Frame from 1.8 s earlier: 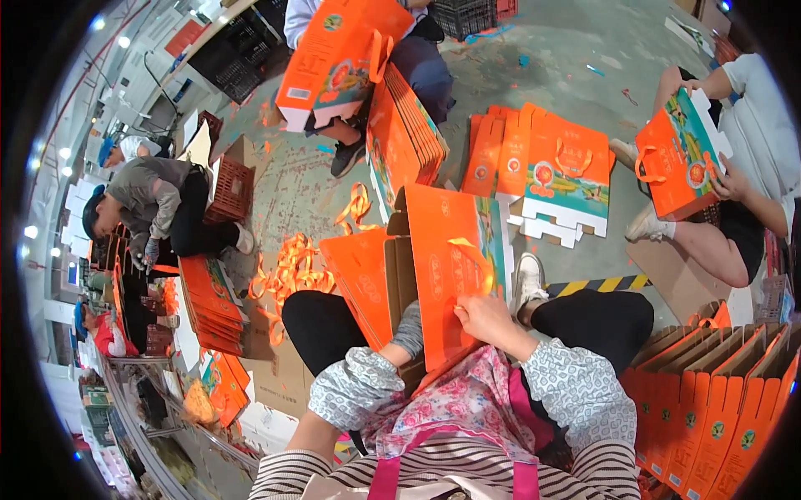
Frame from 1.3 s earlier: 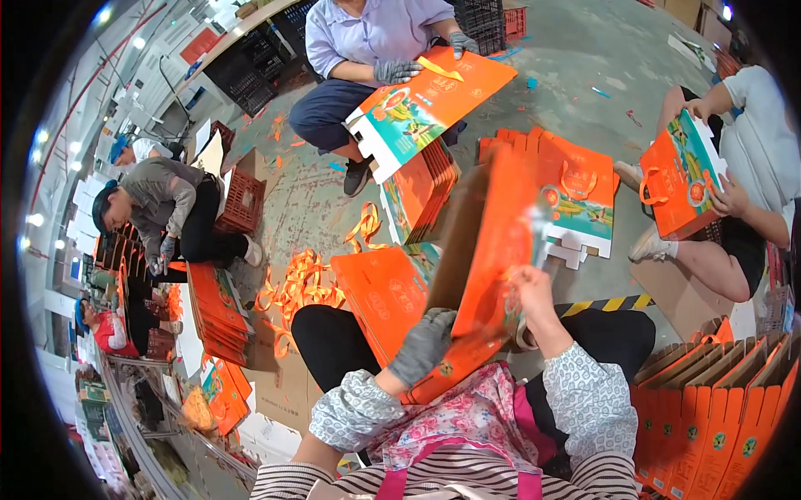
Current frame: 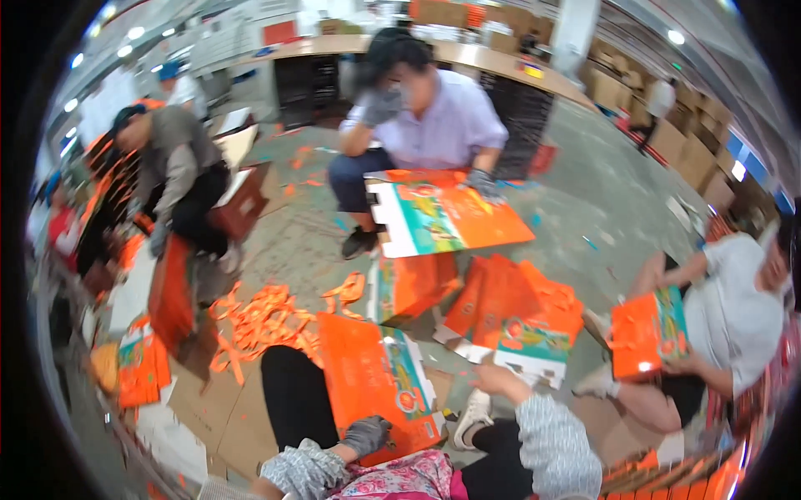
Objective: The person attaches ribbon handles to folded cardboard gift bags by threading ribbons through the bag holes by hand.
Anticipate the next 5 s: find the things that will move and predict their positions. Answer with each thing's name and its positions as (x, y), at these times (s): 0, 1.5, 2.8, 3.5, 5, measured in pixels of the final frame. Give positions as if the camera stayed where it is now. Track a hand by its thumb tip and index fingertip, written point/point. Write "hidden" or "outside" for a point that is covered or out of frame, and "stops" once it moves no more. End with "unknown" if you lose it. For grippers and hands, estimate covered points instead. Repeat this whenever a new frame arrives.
orange ribbon handle: hidden hidden (270, 351) (395, 387) (462, 393)
left hand: (387, 435)/(387, 427) (276, 337)/(276, 333) (261, 328)/(264, 332) (402, 392)/(403, 381) (452, 418)/(450, 413)
right hand: (471, 386)/(473, 375) (382, 423)/(393, 388) (302, 438)/(305, 402) (407, 400)/(395, 373) (483, 364)/(458, 373)

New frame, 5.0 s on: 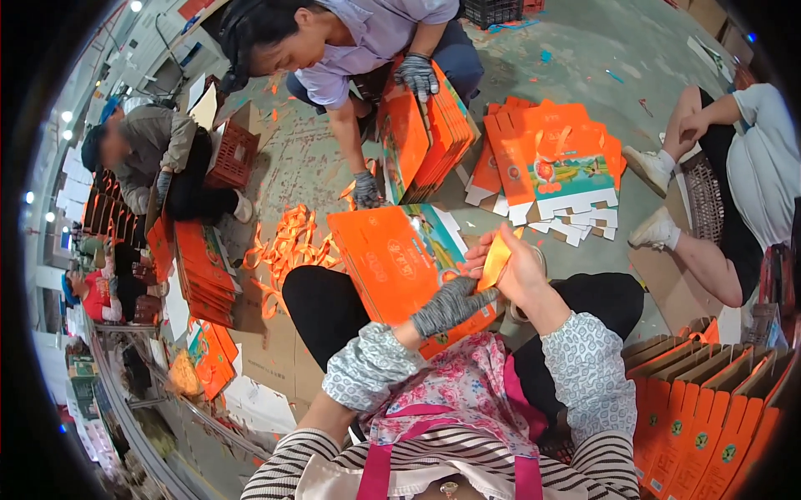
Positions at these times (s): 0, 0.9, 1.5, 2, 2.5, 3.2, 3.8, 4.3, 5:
orange cardboard gift bag: (403, 269) (403, 269) (403, 269) (403, 269) (403, 269) (403, 269) (423, 269) (509, 258) (499, 261)
orange ribbon handle: (494, 262) (508, 278) (490, 285) (479, 277) (494, 291) (500, 284) (498, 281) (565, 218) (547, 243)
left hand: (490, 296)/(488, 289) (477, 326)/(480, 307) (486, 298)/(485, 300) (477, 295)/(472, 285) (491, 322)/(485, 314) (382, 265)/(357, 252) (394, 266)/(391, 258) (475, 298)/(474, 276) (495, 225)/(513, 226)
right hand: (509, 222)/(483, 239) (537, 217)/(519, 219) (500, 242)/(476, 251) (488, 255)/(474, 271) (487, 255)/(474, 263) (499, 254)/(492, 258) (499, 249)/(492, 254) (574, 165)/(573, 160) (561, 196)/(559, 198)

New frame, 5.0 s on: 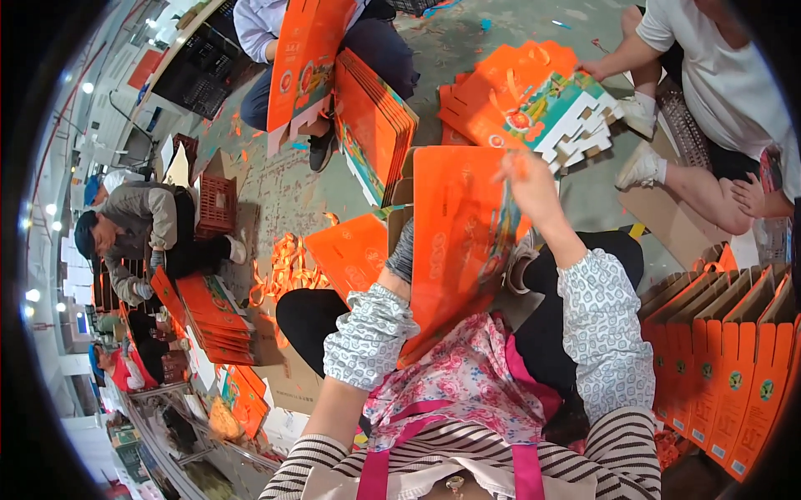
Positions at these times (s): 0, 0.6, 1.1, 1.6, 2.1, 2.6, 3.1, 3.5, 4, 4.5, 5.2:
orange cardboard gift bag: (461, 244) (461, 233) (458, 236) (473, 233) (458, 244) (449, 247) (444, 247) (442, 244) (447, 239) (422, 249) (416, 251)
orange ribbon handle: (507, 212) (483, 235) (475, 235) (468, 226) (468, 224) (463, 227) (473, 226) (478, 212) (526, 191) (454, 235) (467, 238)
orange ribbon handle: hidden hidden hidden hidden hidden hidden hidden (530, 244) (597, 214) (496, 247) hidden
left hand: (444, 210)/(466, 205) (437, 210)/(453, 206) (438, 213)/(450, 208) (452, 219)/(460, 213) (435, 216)/(447, 212) (438, 224)/(446, 218) (444, 234)/(447, 229) (424, 229)/(430, 225) (424, 214)/(432, 213) (442, 190)/(451, 189) unknown
right hand: (507, 160)/(508, 163) (474, 213)/(480, 213) (478, 217)/(479, 213) (478, 229)/(477, 221) (468, 220)/(477, 218) (466, 227)/(467, 223) (477, 227)/(482, 224) (507, 201)/(497, 195) (654, 134)/(633, 116) (473, 205)/(463, 209) (458, 284)/(463, 286)

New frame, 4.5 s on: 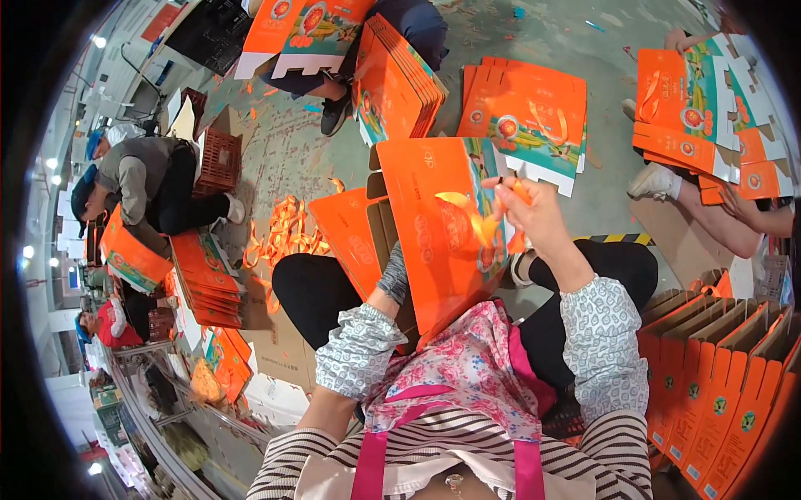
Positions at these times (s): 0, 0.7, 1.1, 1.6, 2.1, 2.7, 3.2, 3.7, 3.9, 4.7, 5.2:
orange cardboard gift bag: (442, 229) (448, 230) (450, 232) (446, 223) (448, 216) (455, 213) (453, 211) (454, 224) (447, 229) (435, 230) (495, 164)
orange ribbon handle: (476, 219) (482, 223) (482, 221) (473, 214) (472, 211) (476, 208) (472, 206) (478, 214) (470, 221) (450, 230) (490, 221)
orange ribbon handle: (517, 237) hidden hidden hidden hidden hidden hidden hidden hidden hidden (599, 179)
right hand: (500, 191)/(489, 193) (467, 268)/(471, 271) (466, 268)/(468, 268) (465, 266)/(466, 270) (467, 264)/(476, 260) (474, 263)/(474, 262) (464, 255)/(470, 253) (460, 265)/(466, 260) (455, 266)/(462, 263) (452, 285)/(463, 283) (655, 165)/(625, 156)

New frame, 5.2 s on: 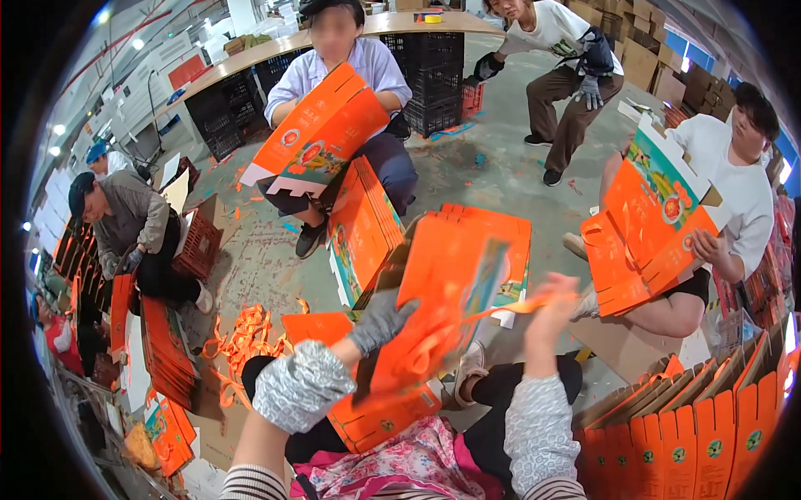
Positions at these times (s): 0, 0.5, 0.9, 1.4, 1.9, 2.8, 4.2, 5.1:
orange cardboard gift bag: (438, 300) (441, 240) (406, 324) (411, 327) (431, 349) (422, 348) (428, 349) (420, 355)
orange ribbon handle: (519, 306) (602, 330) (515, 323) (488, 332) (497, 333) (446, 350) (433, 339) (428, 340)
left hand: (415, 305)/(413, 296) (392, 277)/(410, 257) (387, 340)/(393, 336) (402, 323)/(397, 321) (393, 387)/(392, 374) (417, 325)/(434, 328) (406, 332)/(423, 332) (408, 339)/(414, 332)
right hand: (564, 287)/(541, 285) (635, 325)/(617, 318) (528, 279)/(514, 294) (489, 289)/(481, 299) (497, 264)/(490, 265) (449, 327)/(449, 326) (435, 346)/(436, 337) (432, 340)/(434, 337)

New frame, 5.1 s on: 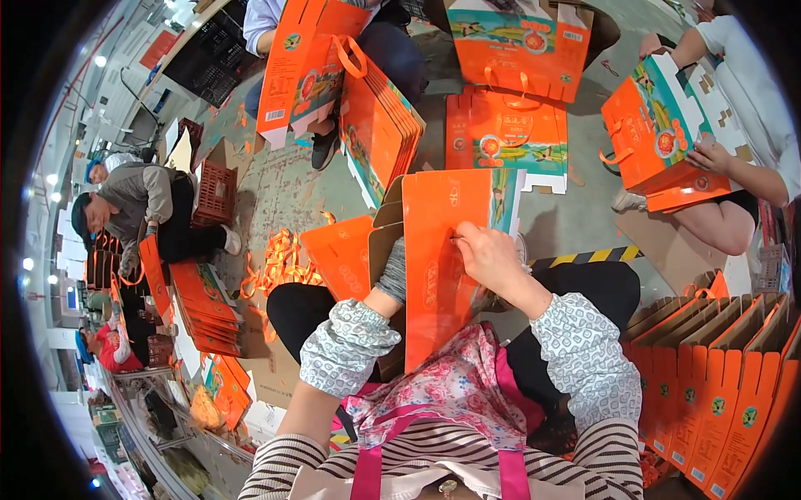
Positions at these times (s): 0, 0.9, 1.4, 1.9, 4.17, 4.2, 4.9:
orange cardboard gift bag: (451, 259) (450, 260) (446, 263) (441, 252) stops
left hand: (436, 241)/(443, 231) (435, 245)/(442, 235) (434, 254)/(436, 245) (427, 258)/(438, 249) (403, 275)/(413, 271) (403, 275)/(413, 271) (417, 280)/(424, 278)
right hand: (463, 241)/(464, 236) (459, 241)/(461, 238) (464, 246)/(468, 239) (442, 247)/(448, 241) (457, 276)/(455, 272) (453, 283)/(452, 279) (440, 296)/(441, 294)

